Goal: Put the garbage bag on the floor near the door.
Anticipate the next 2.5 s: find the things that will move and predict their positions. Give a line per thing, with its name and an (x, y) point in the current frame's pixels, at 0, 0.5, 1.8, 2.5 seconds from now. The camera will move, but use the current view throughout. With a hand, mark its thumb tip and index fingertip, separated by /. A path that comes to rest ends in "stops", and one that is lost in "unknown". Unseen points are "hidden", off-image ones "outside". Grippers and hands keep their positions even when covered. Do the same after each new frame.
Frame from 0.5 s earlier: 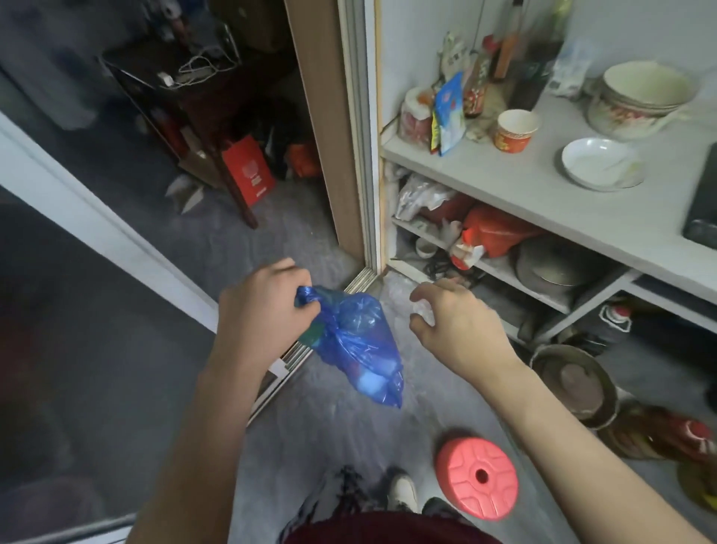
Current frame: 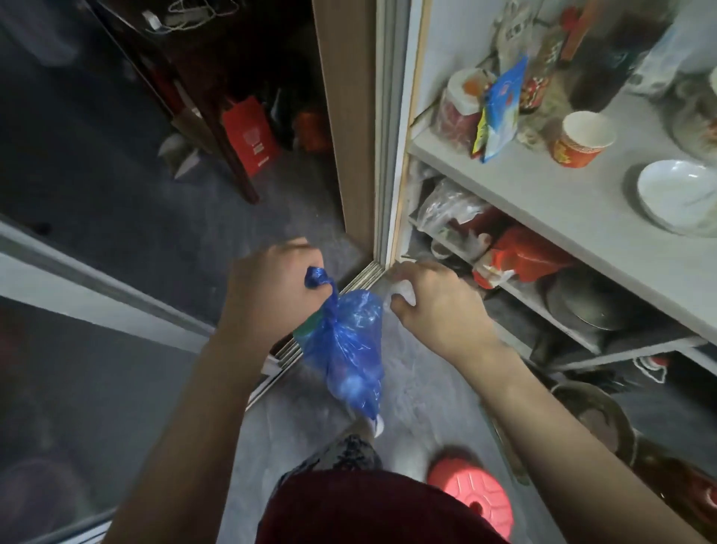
blue plastic garbage bag: (345, 345) (296, 217) (331, 219) (342, 223)
left hand: (319, 282)/(305, 282) (277, 209)/(268, 209) (317, 215)/(319, 213) (338, 222)/(338, 220)
right hand: (397, 297)/(394, 284) (309, 192)/(304, 189) (338, 207)/(337, 202) (344, 198)/(345, 193)

